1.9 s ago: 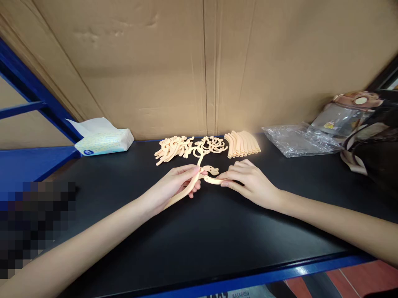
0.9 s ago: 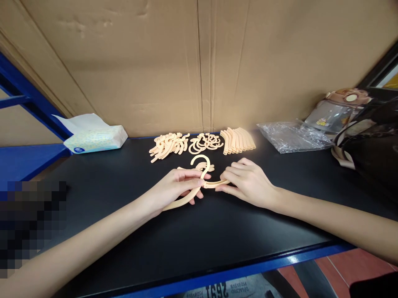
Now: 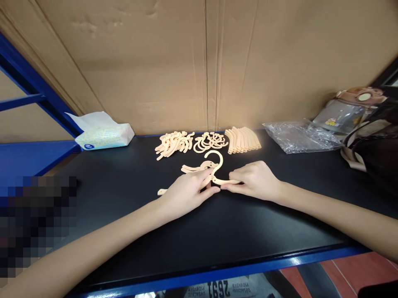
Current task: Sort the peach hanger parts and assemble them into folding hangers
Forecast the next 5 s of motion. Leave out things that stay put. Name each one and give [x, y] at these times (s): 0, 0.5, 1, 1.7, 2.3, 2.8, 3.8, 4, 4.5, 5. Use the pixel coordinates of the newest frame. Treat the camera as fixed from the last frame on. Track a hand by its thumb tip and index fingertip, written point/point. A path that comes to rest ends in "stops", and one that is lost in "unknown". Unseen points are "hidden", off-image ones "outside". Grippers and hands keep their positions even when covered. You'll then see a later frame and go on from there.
peach hanger arm with hook: [198, 179] [200, 182] [200, 181] [192, 176] [198, 180] [226, 181] [237, 178] [237, 178] [237, 176] [237, 174]
peach curved hanger arm: [229, 181] [231, 186] [230, 183] [226, 163] [223, 156] [226, 146] [232, 159] [232, 159] [235, 156] [241, 149]
small peach hanger end clip: [195, 171] [195, 171] [195, 171] [195, 171] [195, 171] [195, 171] [195, 171] [203, 167] stops
left hand: [219, 185]/[216, 179] [215, 186]/[213, 180] [214, 185]/[213, 182] [209, 177]/[205, 177] [213, 183]/[208, 179] [213, 185]/[215, 181] [203, 172]/[208, 165] [202, 172]/[207, 166] [200, 170]/[203, 165] [194, 171]/[197, 177]
right hand: [223, 186]/[241, 186] [223, 190]/[242, 190] [222, 188]/[240, 188] [234, 170]/[240, 182] [226, 176]/[218, 171] [238, 161]/[239, 164] [246, 158]/[241, 163] [237, 160]/[238, 162] [228, 178]/[230, 181] [229, 178]/[227, 175]

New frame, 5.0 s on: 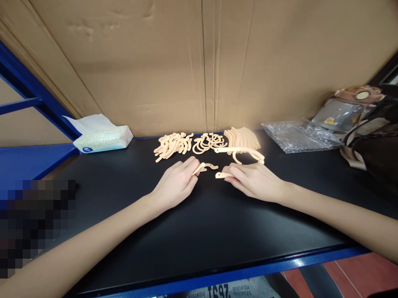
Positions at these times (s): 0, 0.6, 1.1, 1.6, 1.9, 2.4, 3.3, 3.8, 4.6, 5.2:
peach hanger arm with hook: [236, 175] [239, 182] [240, 181] [240, 180] [238, 181] [235, 183] [232, 187] [231, 187] [224, 184] [230, 190]
peach curved hanger arm: [239, 150] [237, 152] [237, 151] [235, 155] [233, 157] [231, 163] [230, 162] [230, 162] [216, 158] [223, 156]
small peach hanger end clip: [198, 169] [207, 188] [207, 186] [209, 188] [209, 190] [207, 192] [208, 194] [207, 195] [202, 172] [198, 156]
left hand: [193, 173]/[196, 179] [221, 196]/[202, 197] [220, 193]/[200, 195] [216, 193]/[202, 196] [216, 194]/[202, 195] [214, 193]/[200, 193] [216, 203]/[201, 198] [218, 199]/[204, 197] [211, 199]/[201, 199] [207, 187]/[209, 191]
right hand: [228, 179]/[227, 177] [227, 192]/[229, 189] [225, 190]/[224, 184] [224, 190]/[224, 184] [224, 192]/[224, 186] [222, 193]/[220, 191] [222, 195]/[225, 195] [222, 195]/[221, 192] [229, 167]/[225, 167] [234, 162]/[237, 160]

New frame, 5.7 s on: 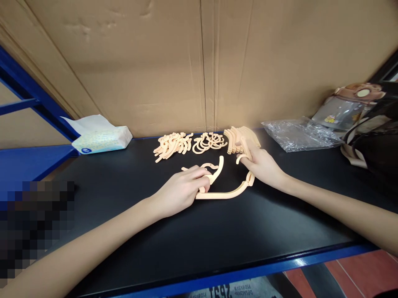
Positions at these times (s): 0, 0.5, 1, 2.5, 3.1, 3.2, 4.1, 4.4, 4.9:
peach hanger arm with hook: [229, 195] [231, 190] [231, 192] [218, 203] [193, 195] [190, 189] [184, 172] stops
peach curved hanger arm: [246, 149] [249, 148] [248, 149] [234, 187] [215, 204] [213, 204] [187, 218] [179, 220] [187, 213]
small peach hanger end clip: [215, 174] [218, 175] [223, 180] [215, 182] [201, 178] [200, 174] [194, 167] [197, 167] [198, 167]
small peach hanger end clip: [202, 166] [202, 166] [202, 166] [202, 166] [202, 166] [202, 166] [216, 173] [220, 175] [220, 175]
left hand: [197, 183]/[204, 195] [213, 198]/[208, 194] [210, 198]/[209, 197] [203, 178]/[199, 181] [206, 186]/[205, 173] [202, 180]/[202, 170] [193, 168]/[195, 165] [196, 168]/[199, 167] [197, 167]/[199, 167]
right hand: [244, 158]/[236, 146] [243, 151]/[237, 148] [241, 152]/[234, 150] [231, 178]/[217, 175] [225, 186]/[223, 185] [226, 185]/[229, 188] [228, 184]/[226, 184] [221, 233]/[200, 215] [224, 278]/[199, 243]

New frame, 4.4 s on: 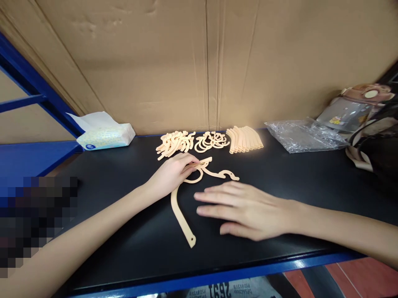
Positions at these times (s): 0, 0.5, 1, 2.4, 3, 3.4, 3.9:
peach curved hanger arm: [180, 218] [189, 211] [199, 183] [198, 182] [202, 181] stops
small peach hanger end clip: [221, 174] [221, 174] [226, 172] [226, 171] [229, 174] [230, 177] [230, 178]
left hand: [197, 167]/[200, 166] [199, 165]/[201, 166] [197, 166]/[198, 166] [211, 184]/[207, 183] [215, 182]/[211, 183] [215, 185]/[213, 184] [215, 184]/[211, 188]
right hand: [222, 231]/[201, 213] [224, 276]/[200, 240] [238, 171]/[231, 177] [228, 175]/[227, 178] [224, 179]/[235, 184] [223, 180]/[235, 186] [225, 181]/[233, 181]

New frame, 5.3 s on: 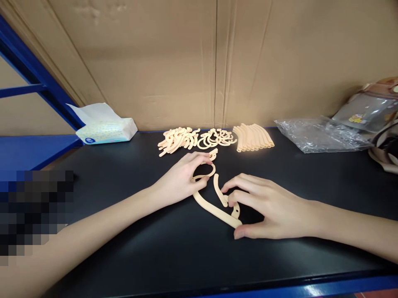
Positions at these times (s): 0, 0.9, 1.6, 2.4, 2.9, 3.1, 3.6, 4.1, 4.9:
peach hanger arm with hook: [199, 166] [206, 181] [220, 184] [224, 185] [225, 186] [224, 185] [184, 174] [181, 175] [177, 176]
peach curved hanger arm: [216, 211] [234, 190] [231, 168] [229, 159] [231, 159] [229, 158] [186, 156] [184, 157] [179, 158]
small peach hanger end clip: [211, 156] [211, 166] [212, 171] [209, 178] [210, 178] [208, 177] [171, 171] [168, 171] [164, 172]
small peach hanger end clip: [225, 198] [238, 174] [222, 164] hidden hidden hidden [170, 161] [168, 161] [165, 162]
left hand: [207, 176]/[214, 167] [204, 170]/[217, 166] [213, 183]/[216, 162] [219, 191]/[221, 158] unknown
right hand: [235, 231]/[235, 213] [253, 178]/[235, 178] [237, 196]/[229, 174] [238, 173]/[240, 178] [240, 172]/[241, 178] [239, 172]/[239, 178] [238, 167]/[235, 173] [237, 172]/[235, 180] [237, 177]/[236, 182]

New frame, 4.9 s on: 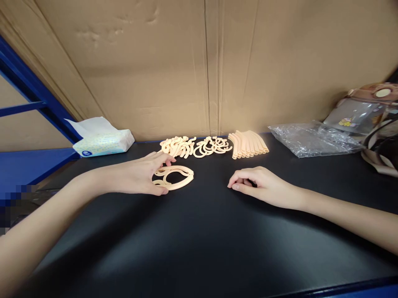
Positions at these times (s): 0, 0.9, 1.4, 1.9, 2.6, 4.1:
pair of peach curved hanger arms: [261, 141] [261, 141] [261, 140] [262, 137] [256, 129] [227, 184]
left hand: [168, 188]/[176, 164] [165, 141]/[161, 137] [165, 142]/[162, 139] [167, 142]/[162, 140] [168, 145]/[168, 143] [212, 195]/[216, 195]
right hand: [232, 186]/[232, 191] [259, 130]/[263, 126] [257, 140]/[260, 131] [260, 138]/[261, 129] [256, 130]/[253, 121] [234, 195]/[228, 185]

